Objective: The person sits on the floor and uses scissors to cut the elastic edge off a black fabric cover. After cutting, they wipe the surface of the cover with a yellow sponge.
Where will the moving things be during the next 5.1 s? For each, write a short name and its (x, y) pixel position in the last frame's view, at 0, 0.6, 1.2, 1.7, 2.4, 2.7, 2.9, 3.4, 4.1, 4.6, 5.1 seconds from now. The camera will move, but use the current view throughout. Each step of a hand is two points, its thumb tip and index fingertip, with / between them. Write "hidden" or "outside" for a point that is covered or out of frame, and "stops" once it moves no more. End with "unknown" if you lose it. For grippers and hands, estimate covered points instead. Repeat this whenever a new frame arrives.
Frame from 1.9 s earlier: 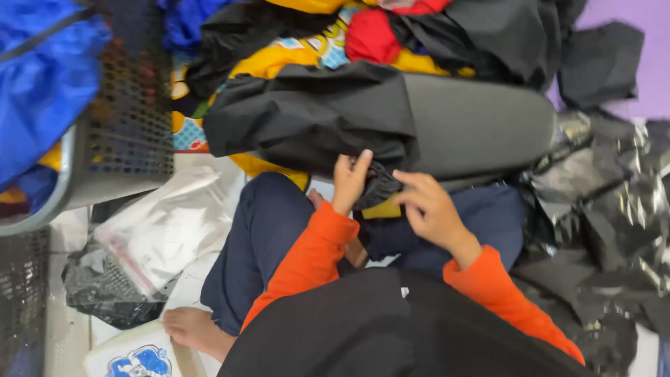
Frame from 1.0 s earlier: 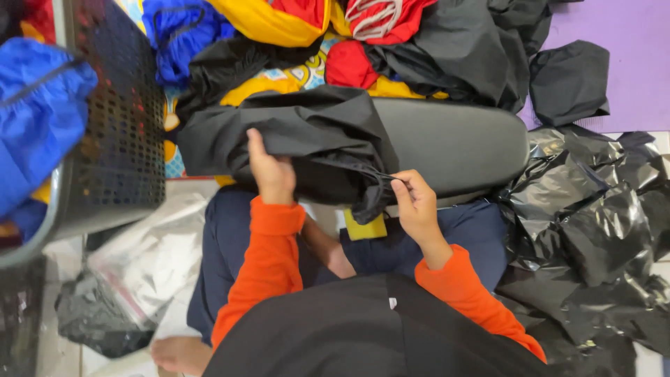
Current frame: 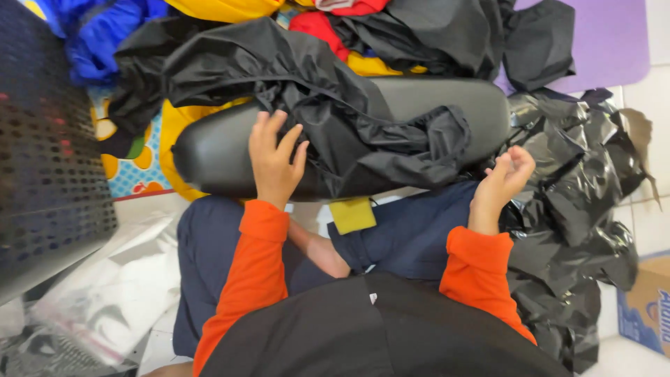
black fabric cover with elastic edge: (319, 110) (340, 109) (330, 101) (328, 107) (329, 117) (324, 119) (348, 159) (364, 272) (361, 304) (351, 305) (367, 324)
black-handled scissors: hidden hidden hidden (359, 221) (420, 202) (412, 216) (415, 230) (470, 327) outside outside outside
left hand: (305, 138)/(300, 125) (355, 102)/(343, 81) (351, 107)/(333, 85) (349, 107)/(334, 87) (317, 130)/(309, 118) (331, 174)/(307, 155) (365, 232)/(348, 180) (399, 358)/(407, 307) (380, 345)/(382, 321) (395, 362)/(389, 335) outside/(410, 341)
right hand: (507, 153)/(513, 150) (371, 215)/(375, 212) (362, 218)/(363, 219) (366, 233)/(370, 231) (428, 220)/(436, 225) (432, 208)/(424, 244) (423, 247)/(433, 246) (452, 353)/(482, 285) (407, 366)/(424, 364) outside outside

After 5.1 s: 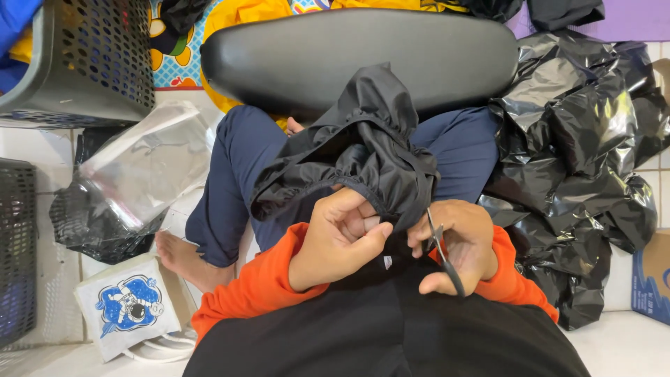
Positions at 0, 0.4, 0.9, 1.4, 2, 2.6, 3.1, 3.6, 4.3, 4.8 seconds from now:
black fabric cover with elastic edge: (361, 155) (361, 156) (360, 147) (352, 151) (353, 147) (355, 145) (355, 143) (360, 146) (313, 109) (330, 115)
black-handled scissors: (441, 249) (424, 251) (421, 240) (405, 208) (406, 209) (404, 209) (423, 215) (423, 213) (452, 220) (430, 215)
left hand: (394, 230)/(397, 175) (388, 230)/(397, 184) (373, 204)/(368, 157) (374, 198)/(368, 156) (372, 199)/(369, 162) (373, 203)/(371, 165) (375, 199)/(371, 160) (382, 199)/(369, 145) (360, 183)/(345, 147) (388, 196)/(376, 161)
right hand: (419, 295)/(417, 239) (408, 293)/(403, 203) (405, 279)/(396, 213) (392, 221)/(408, 194) (397, 216)/(410, 195) (396, 222)/(408, 197) (396, 237)/(418, 199) (415, 198)/(415, 190) (439, 217)/(442, 202) (409, 210)/(422, 197)

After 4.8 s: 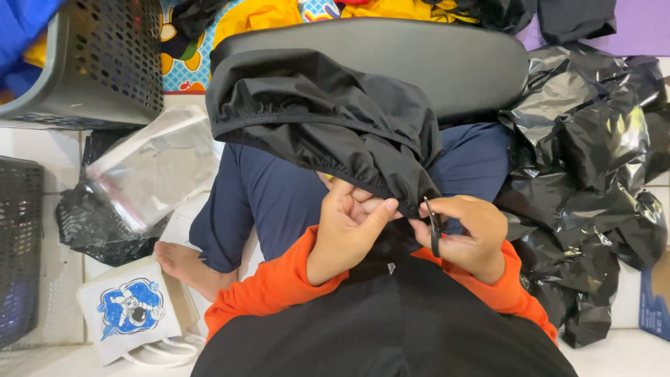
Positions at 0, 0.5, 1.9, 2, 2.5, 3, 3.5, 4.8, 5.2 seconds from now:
black fabric cover with elastic edge: (335, 124) (356, 138) (400, 192) (400, 192) (393, 197) (379, 192) (370, 182) (366, 200) (371, 199)
black-handled scissors: (433, 224) (436, 240) (493, 193) (498, 188) (487, 178) (474, 178) (426, 200) (436, 190) (436, 208)
left hand: (392, 205)/(380, 170) (316, 171)/(313, 156) (369, 214)/(369, 198) (368, 228)/(368, 210) (347, 190)/(347, 224) (317, 185)/(311, 218) (287, 163)/(275, 125) (320, 176)/(333, 181) (307, 157)/(321, 171)
right hand: (412, 218)/(426, 206) (428, 241)/(423, 229) (472, 205)/(470, 206) (479, 198)/(479, 198) (470, 190)/(468, 181) (459, 201)/(454, 154) (401, 213)/(406, 179) (419, 205)/(414, 170) (420, 222)/(408, 188)

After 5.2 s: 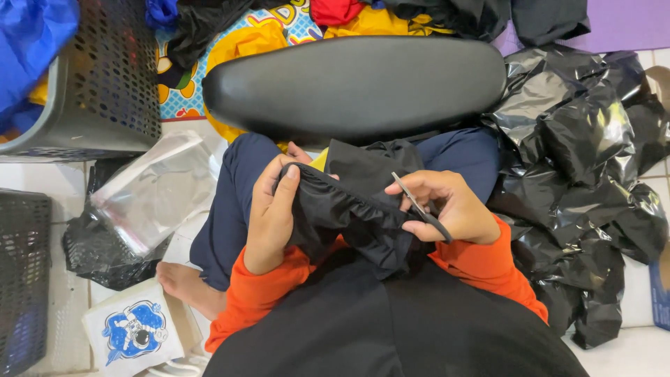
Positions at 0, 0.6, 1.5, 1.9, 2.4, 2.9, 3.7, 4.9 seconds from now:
black fabric cover with elastic edge: (356, 201) (373, 202) (369, 197) (373, 200) (363, 194) (367, 196) (369, 197) (376, 200)
black-handled scissors: (420, 208) (436, 180) (429, 186) (434, 187) (431, 229) (418, 228) (417, 225) (399, 207)
left hand: (294, 163)/(307, 176) (362, 203)/(364, 195) (364, 207)/(386, 209) (376, 209)/(383, 207) (377, 208)/(393, 207) (379, 210)/(398, 207) (377, 209)/(395, 205) (368, 205)/(376, 202)
right hand: (404, 222)/(393, 191) (413, 195)/(413, 156) (403, 196)/(417, 166) (406, 200)/(423, 169) (410, 267)/(431, 222) (402, 234)/(421, 219) (401, 229)/(419, 216) (379, 223)/(393, 199)

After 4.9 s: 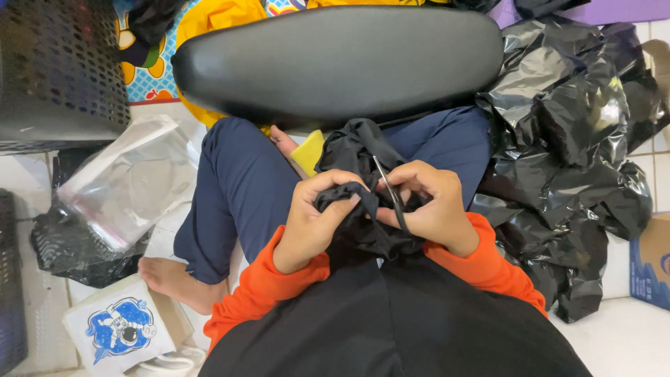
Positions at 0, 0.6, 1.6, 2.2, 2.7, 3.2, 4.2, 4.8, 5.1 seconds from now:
black fabric cover with elastic edge: (366, 188) (361, 186) (366, 141) (337, 176) (327, 177) (336, 192) (312, 150) (318, 149) (326, 151)
black-handled scissors: (392, 194) (434, 172) (405, 199) (438, 189) (376, 188) (455, 176) (429, 181) (428, 174) (452, 173)
left hand: (358, 195)/(367, 192) (324, 194)/(339, 197) (239, 186)/(248, 166) (334, 210)/(321, 220) (330, 217)/(309, 225) (309, 201)/(293, 213) (381, 195)/(387, 170) (358, 183)/(358, 188) (344, 177)/(341, 182)
right hand: (370, 211)/(384, 186) (415, 197)/(417, 136) (392, 187)/(387, 171) (402, 203)/(415, 177) (367, 188)/(360, 167) (440, 199)/(433, 161) (398, 195)/(409, 152) (414, 171)/(420, 155) (425, 188)/(428, 170)

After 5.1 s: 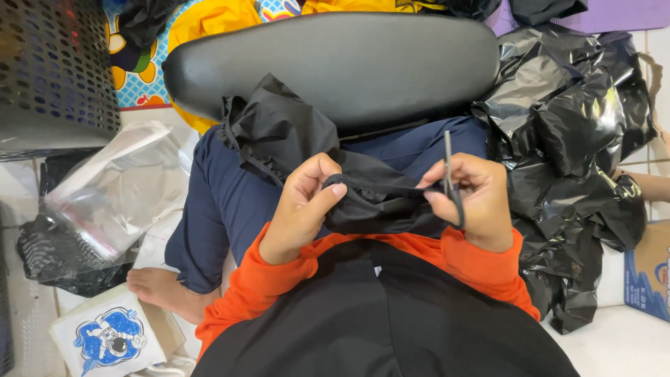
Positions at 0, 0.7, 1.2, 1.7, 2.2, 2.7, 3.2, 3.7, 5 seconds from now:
black fabric cover with elastic edge: (325, 157) (335, 157) (321, 140) (328, 141) (312, 150) (340, 160) (326, 151) (321, 152) (322, 136)
black-handled scissors: (450, 180) (463, 178) (489, 221) (436, 161) (408, 173) (452, 182) (493, 174) (421, 211) (431, 194)
left hand: (342, 183)/(339, 188) (349, 190)/(352, 171) (374, 166)/(381, 164) (388, 213)/(370, 222) (342, 177)/(320, 184) (351, 194)/(348, 172) (344, 166)/(354, 177) (366, 179)/(367, 184) (377, 215)/(381, 186)
right hand: (423, 195)/(426, 177) (436, 192)/(438, 175) (434, 205)/(448, 201) (410, 142)/(431, 146) (392, 178)/(403, 163) (445, 195)/(451, 195) (441, 174)/(471, 163) (392, 187)/(415, 193) (408, 190)/(417, 191)

